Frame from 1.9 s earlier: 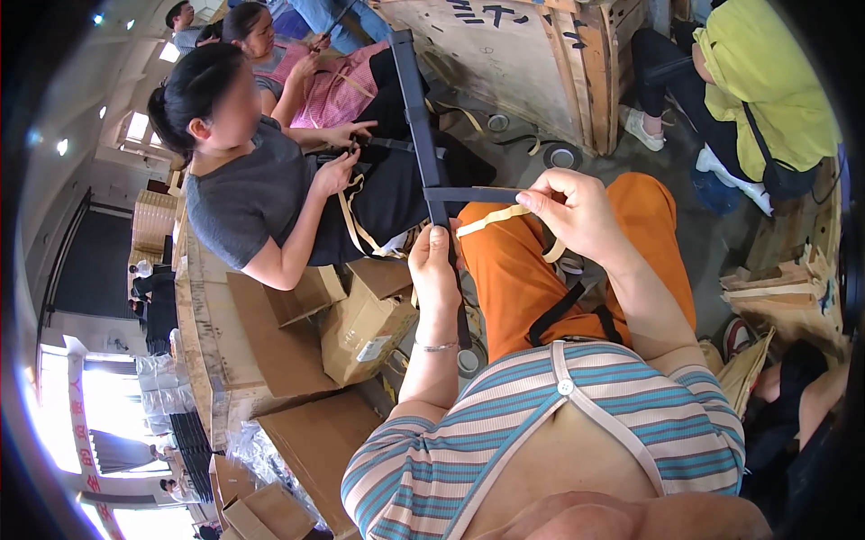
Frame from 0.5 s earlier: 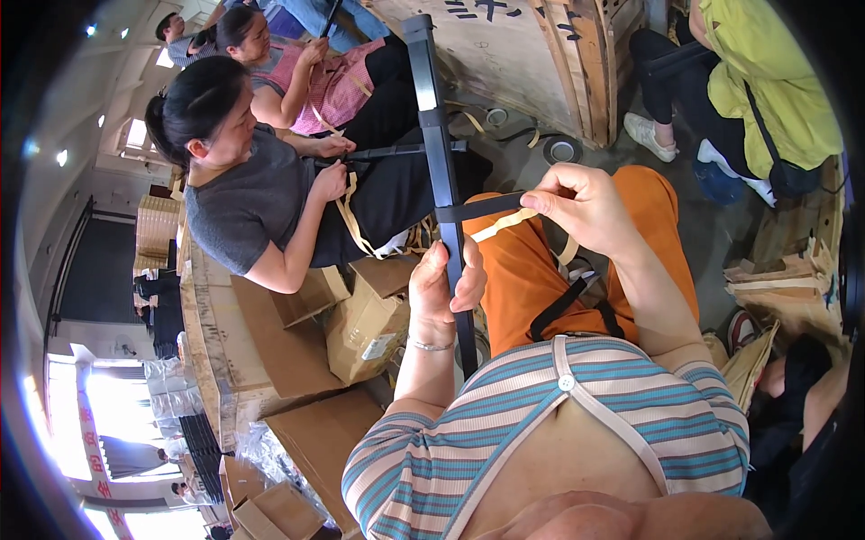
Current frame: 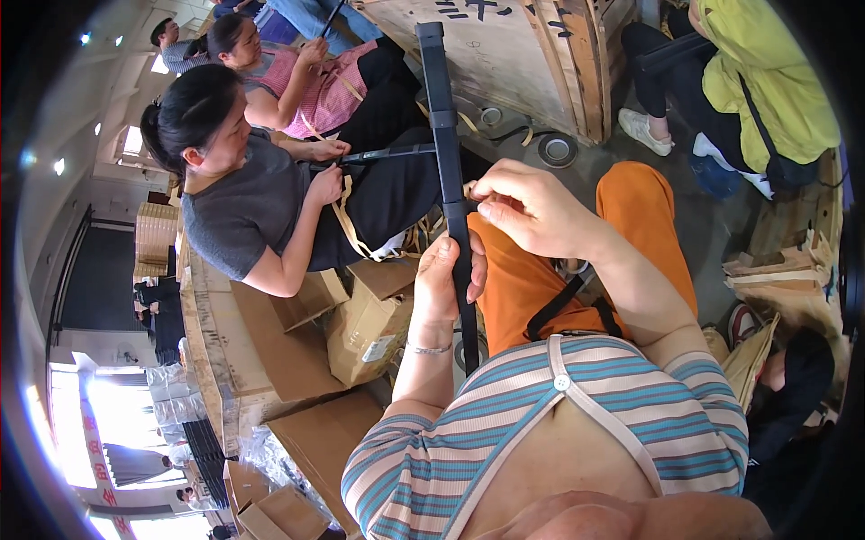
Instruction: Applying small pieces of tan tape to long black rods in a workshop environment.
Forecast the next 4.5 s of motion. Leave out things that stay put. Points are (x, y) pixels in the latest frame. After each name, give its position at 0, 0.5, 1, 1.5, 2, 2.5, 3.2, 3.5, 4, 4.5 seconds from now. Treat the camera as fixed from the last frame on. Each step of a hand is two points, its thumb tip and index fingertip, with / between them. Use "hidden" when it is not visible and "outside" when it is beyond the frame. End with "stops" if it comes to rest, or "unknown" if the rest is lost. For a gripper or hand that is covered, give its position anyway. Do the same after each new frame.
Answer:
long black rod with foam tape bands: (453, 192) (462, 194) (484, 191) (501, 181) (457, 177) (474, 168) (470, 167) (468, 167) (472, 155) (449, 158)
strip of black foam tape with tan backing: (478, 197) (445, 197) (462, 179) (487, 151) (522, 183) (494, 212) (494, 222) (496, 225) (497, 207) (511, 217)
left hand: (443, 236)/(480, 247) (447, 241)/(486, 259) (465, 227)/(489, 259) (482, 267)/(503, 279) (465, 229)/(476, 225) (479, 231)/(493, 233) unknown
right hand: (488, 211)/(482, 200) (479, 212)/(476, 218) (486, 202)/(467, 192) (513, 177)/(492, 164) (530, 180)/(541, 196) (494, 208)/(498, 220) (487, 215)/(491, 222) (483, 219)/(489, 221) (484, 206)/(493, 203) (504, 203)/(515, 206)

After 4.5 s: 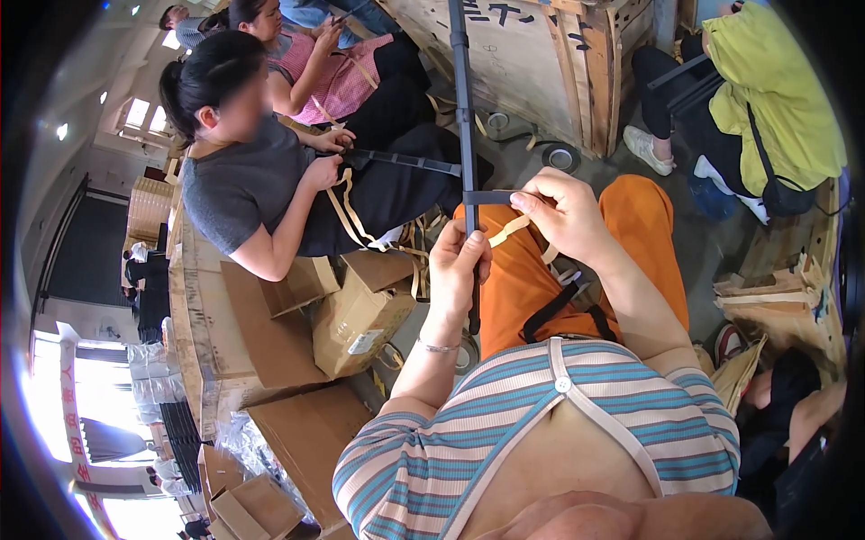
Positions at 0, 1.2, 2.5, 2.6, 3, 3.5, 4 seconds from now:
long black rod with foam tape bands: (466, 148) (460, 153) (477, 146) (477, 146) (541, 146) (514, 139) (506, 115)
strip of black foam tape with tan backing: (522, 211) (538, 218) (494, 206) (494, 206) (473, 227) (488, 173) (540, 168)
left hand: (478, 230)/(483, 229) (463, 229)/(473, 230) (454, 224)/(490, 239) (454, 222)/(490, 237) (488, 233)/(525, 267) (479, 212)/(508, 237) (492, 232)/(501, 246)
right hand: (517, 196)/(526, 201) (529, 207)/(538, 206) (495, 208)/(490, 208) (496, 207)/(493, 212) (481, 235)/(474, 232) (506, 194)/(491, 187) (547, 176)/(528, 161)

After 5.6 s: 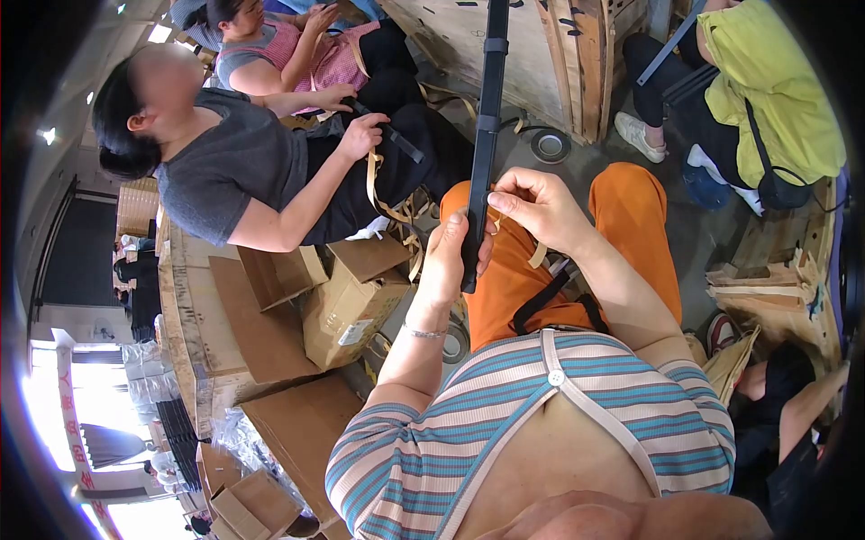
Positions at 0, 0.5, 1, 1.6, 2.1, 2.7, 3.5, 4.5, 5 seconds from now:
long black rod with foam tape bands: (488, 121) (484, 121) (506, 94) (477, 111) (453, 112) (476, 120) (465, 129) (460, 124) (472, 120)
strip of black foam tape with tan backing: (497, 210) (497, 213) (497, 201) (513, 216) (516, 214) (512, 211) (445, 214) (515, 267) (484, 202)
left hand: (455, 207)/(491, 227) (469, 213)/(492, 232) (482, 226)/(463, 223) (451, 220)/(476, 226) (426, 211)/(466, 225) (454, 250)/(446, 263) (456, 228)/(479, 240) (435, 228)/(466, 240) (446, 220)/(476, 235)

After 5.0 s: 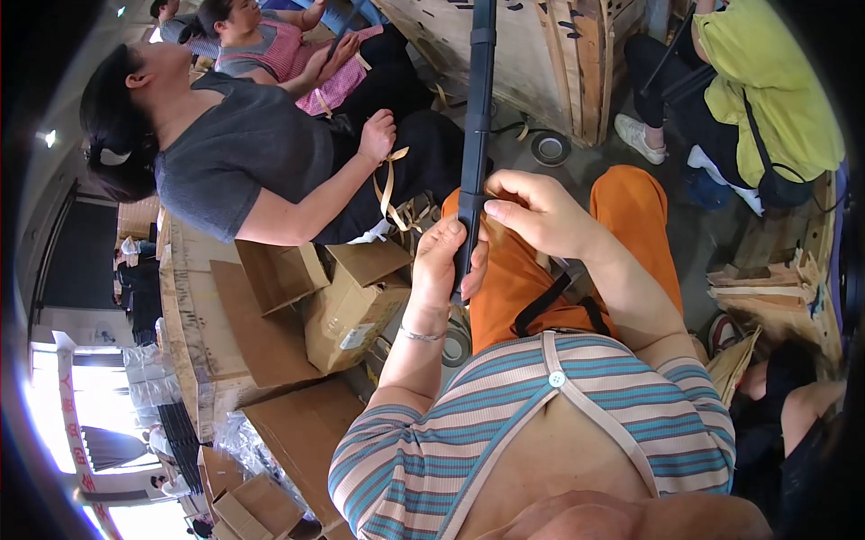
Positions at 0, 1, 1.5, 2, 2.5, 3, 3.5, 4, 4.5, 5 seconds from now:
long black rod with foam tape bands: (477, 121) (503, 116) (519, 119) (538, 90) (465, 30) outside outside outside outside outside
strip of black foam tape with tan backing: (489, 202) (466, 224) (497, 119) (515, 124) (537, 119) (545, 142) (540, 142) (537, 146) (532, 143) (526, 145)
left hand: (452, 220)/(481, 235) (473, 191)/(516, 195) (490, 164)/(530, 168) (530, 187)/(539, 203) (476, 120)/(479, 134) outside outside outside outside outside
right hand: (491, 202)/(492, 209) (506, 184)/(490, 192) (515, 110)/(508, 139) (520, 131)/(518, 143) (540, 114)/(546, 128) (541, 142)/(553, 150) (540, 143)/(549, 152) (538, 148)/(546, 154) (536, 153)/(546, 158) (527, 162)/(534, 166)

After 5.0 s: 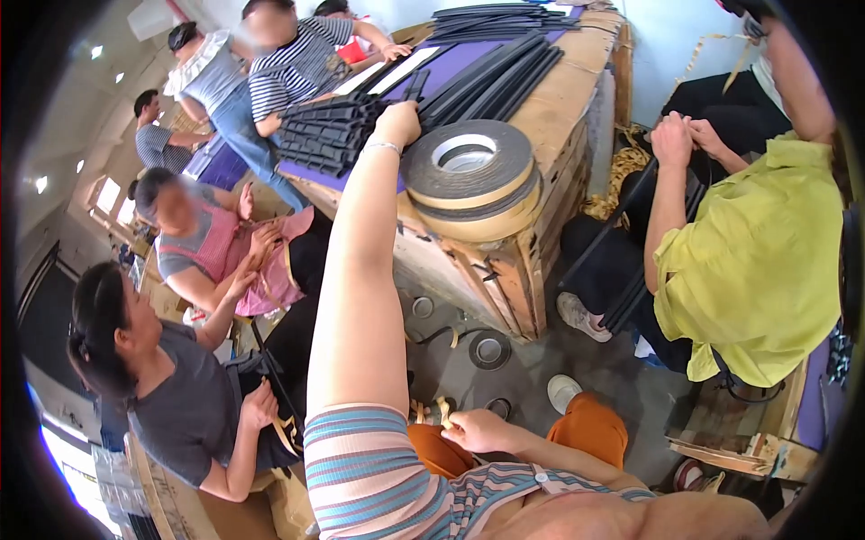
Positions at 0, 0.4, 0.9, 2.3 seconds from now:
strip of black foam tape with tan backing: (443, 410) (447, 408) (453, 407) (434, 493)
long plain black rod: hidden hidden (396, 82) (315, 526)
left hand: (410, 118)/(418, 108) (423, 101)/(418, 98) (383, 101)/(367, 118) (279, 500)/(301, 505)
right hand: (443, 433)/(453, 429) (441, 431)/(451, 430) (448, 415)/(461, 406) (447, 498)/(447, 501)

